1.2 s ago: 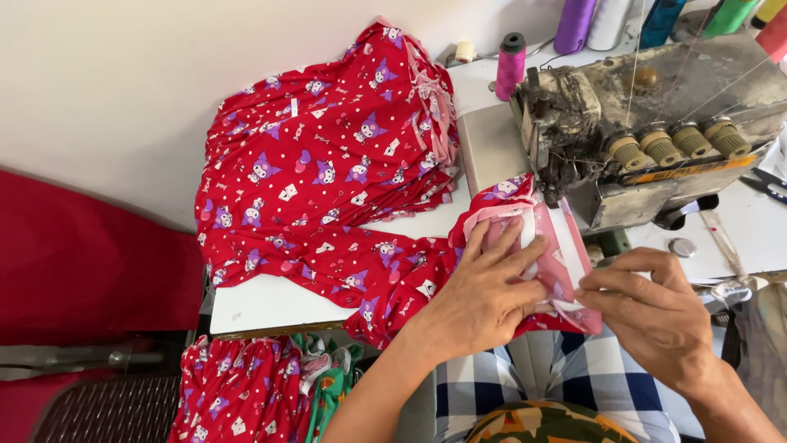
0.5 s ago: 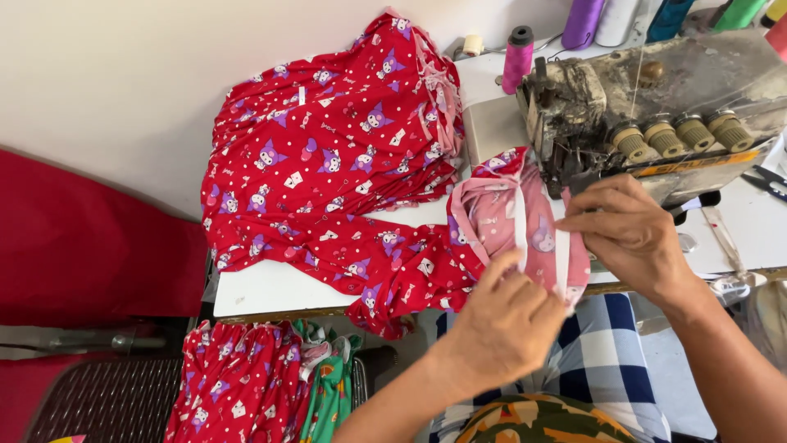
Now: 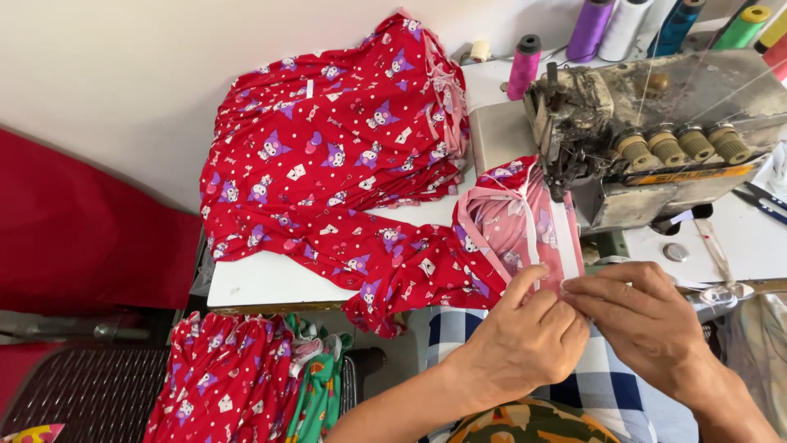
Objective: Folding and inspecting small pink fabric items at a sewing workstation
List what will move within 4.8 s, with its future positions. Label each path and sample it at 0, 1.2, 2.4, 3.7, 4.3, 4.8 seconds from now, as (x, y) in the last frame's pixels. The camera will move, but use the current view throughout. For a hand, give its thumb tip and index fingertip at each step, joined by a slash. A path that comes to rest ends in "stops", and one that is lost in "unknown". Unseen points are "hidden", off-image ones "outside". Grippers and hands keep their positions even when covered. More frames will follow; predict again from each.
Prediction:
red cartoon-print pants with white elastic: (477, 250) (482, 212) (489, 242) (497, 239) (482, 225) (488, 238)
left hand: (576, 307)/(568, 324) (472, 174)/(495, 159) (621, 269)/(612, 231) (614, 283)/(606, 294) (581, 248)/(580, 233) (479, 260)/(505, 224)
right hand: (591, 308)/(573, 294) (569, 227)/(565, 215) (586, 293)/(589, 295) (592, 294)/(596, 270) (580, 288)/(565, 270) (572, 286)/(576, 259)

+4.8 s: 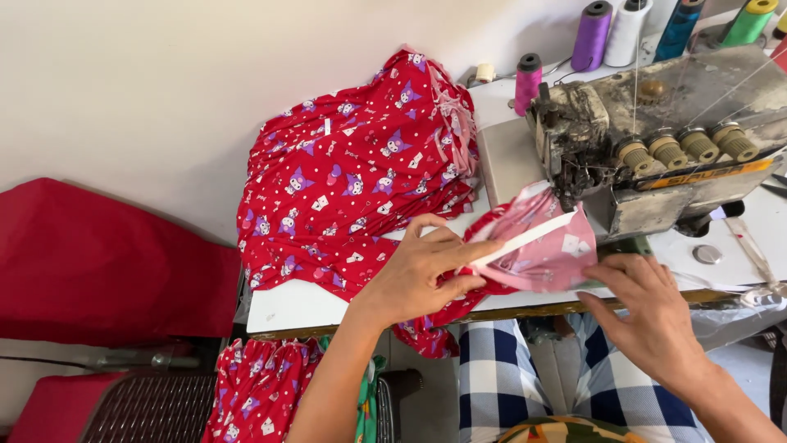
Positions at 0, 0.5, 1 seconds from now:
left hand: (481, 278)/(499, 244) (470, 249)/(472, 254) (528, 328)/(534, 339)
right hand: (583, 298)/(584, 271) (564, 296)/(557, 281) (567, 253)/(542, 243)

